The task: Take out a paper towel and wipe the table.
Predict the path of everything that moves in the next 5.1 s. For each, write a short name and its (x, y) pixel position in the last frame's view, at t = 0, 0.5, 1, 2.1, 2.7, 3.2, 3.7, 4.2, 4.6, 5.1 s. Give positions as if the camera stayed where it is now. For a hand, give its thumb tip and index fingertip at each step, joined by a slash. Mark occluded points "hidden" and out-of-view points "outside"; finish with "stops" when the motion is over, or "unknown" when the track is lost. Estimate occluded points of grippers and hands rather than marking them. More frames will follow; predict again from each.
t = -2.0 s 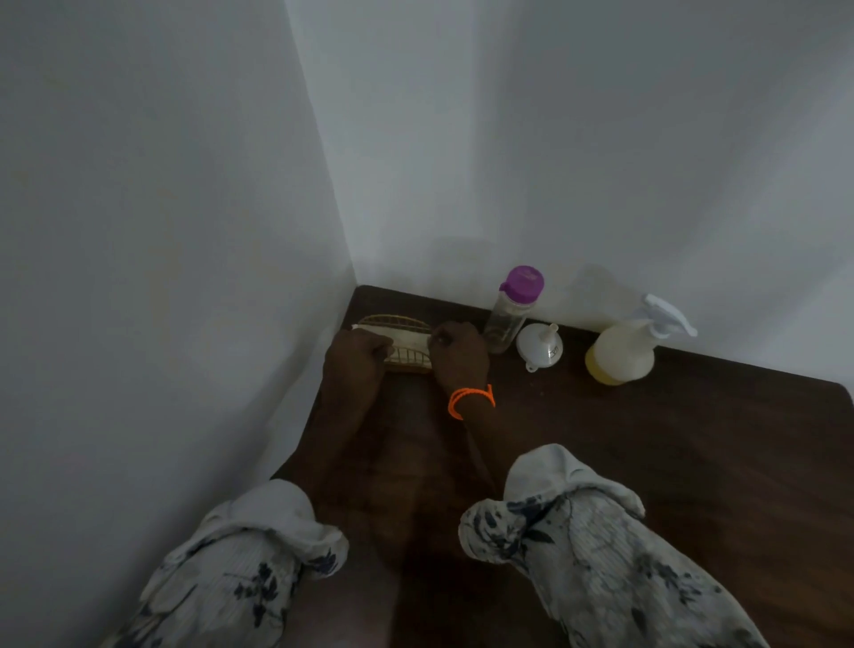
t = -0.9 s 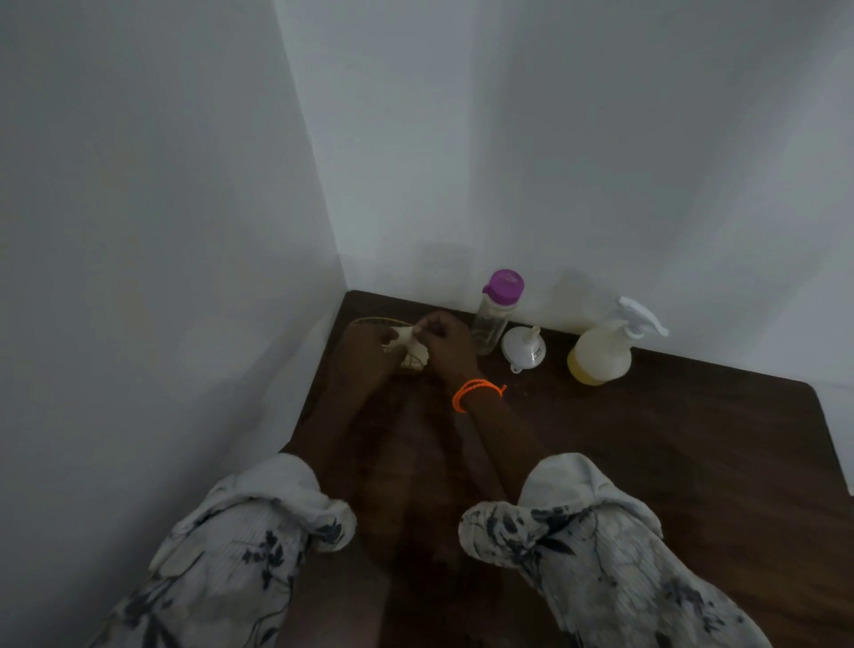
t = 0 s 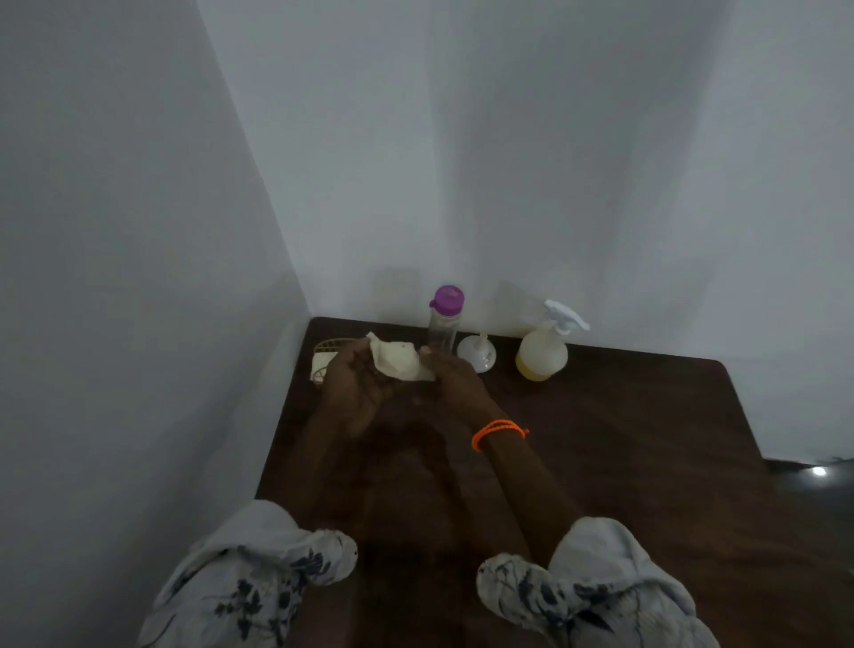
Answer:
cream paper towel: (399, 361) (454, 407) (478, 391) (487, 404) (460, 390) (432, 434) (437, 541) (475, 489) (463, 459) (499, 566)
left hand: (366, 342)/(392, 346) (431, 402)/(430, 396) (446, 395)/(453, 391) (475, 423)/(477, 404) (452, 405)/(455, 393) (419, 453)/(424, 441) (413, 602)/(427, 565) (454, 513)/(466, 489) (451, 482)/(459, 457) (476, 615)/(482, 584)
right hand: (418, 357)/(411, 356) (484, 412)/(486, 389) (513, 407)/(507, 402) (508, 413)/(505, 401) (470, 398)/(466, 389) (446, 447)/(441, 443) (460, 568)/(451, 551) (493, 514)/(490, 497) (480, 476)/(475, 464) (519, 590)/(510, 571)

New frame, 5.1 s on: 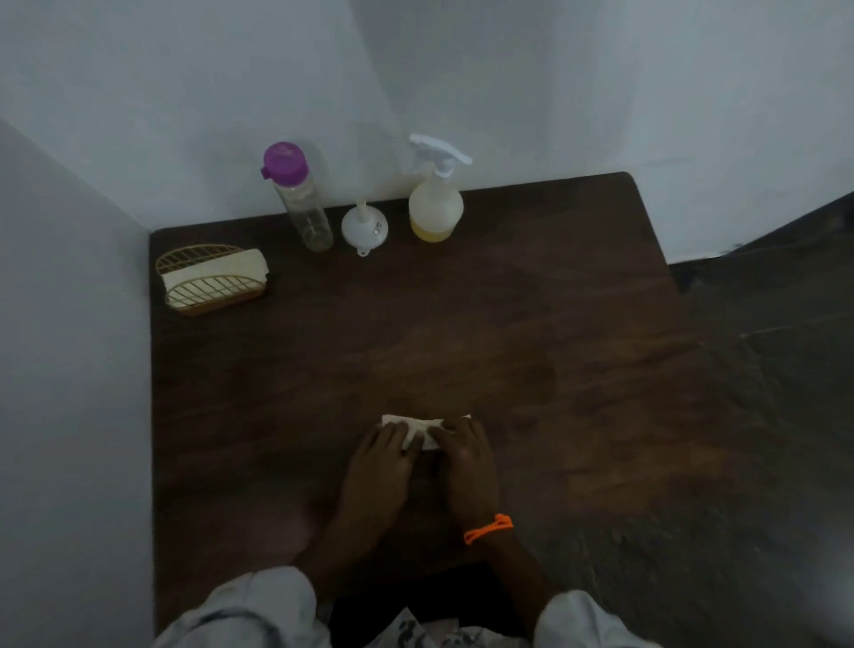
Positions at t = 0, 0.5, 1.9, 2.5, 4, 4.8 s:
cream paper towel: (423, 432) (450, 323) (306, 325) (371, 374) (363, 287) (377, 456)
left hand: (406, 479)/(411, 451) (442, 355)/(440, 327) (303, 363)/(300, 323) (363, 412)/(367, 368) (358, 310)/(356, 279) (368, 514)/(372, 477)
right hand: (443, 447)/(434, 432) (464, 342)/(460, 325) (322, 333)/(322, 335) (399, 388)/(389, 375) (375, 301)/(377, 291) (391, 466)/(388, 459)

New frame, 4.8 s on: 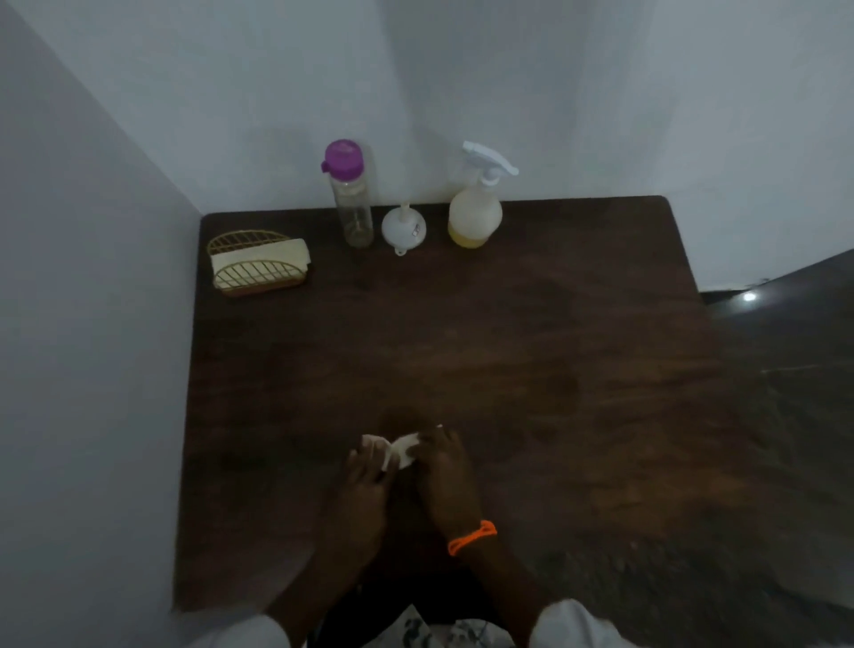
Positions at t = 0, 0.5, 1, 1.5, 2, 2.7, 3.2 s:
cream paper towel: (399, 449) (480, 384) (466, 283) (452, 307) (517, 308) (759, 345) outside
left hand: (386, 505)/(390, 471) (468, 417)/(469, 395) (463, 304)/(462, 278) (455, 303)/(461, 299) (510, 298)/(516, 294) (770, 322)/(778, 315) outside
right hand: (414, 459)/(410, 453) (503, 407)/(495, 395) (478, 298)/(481, 290) (454, 302)/(452, 302) (525, 313)/(526, 295) (772, 345)/(789, 329) outside

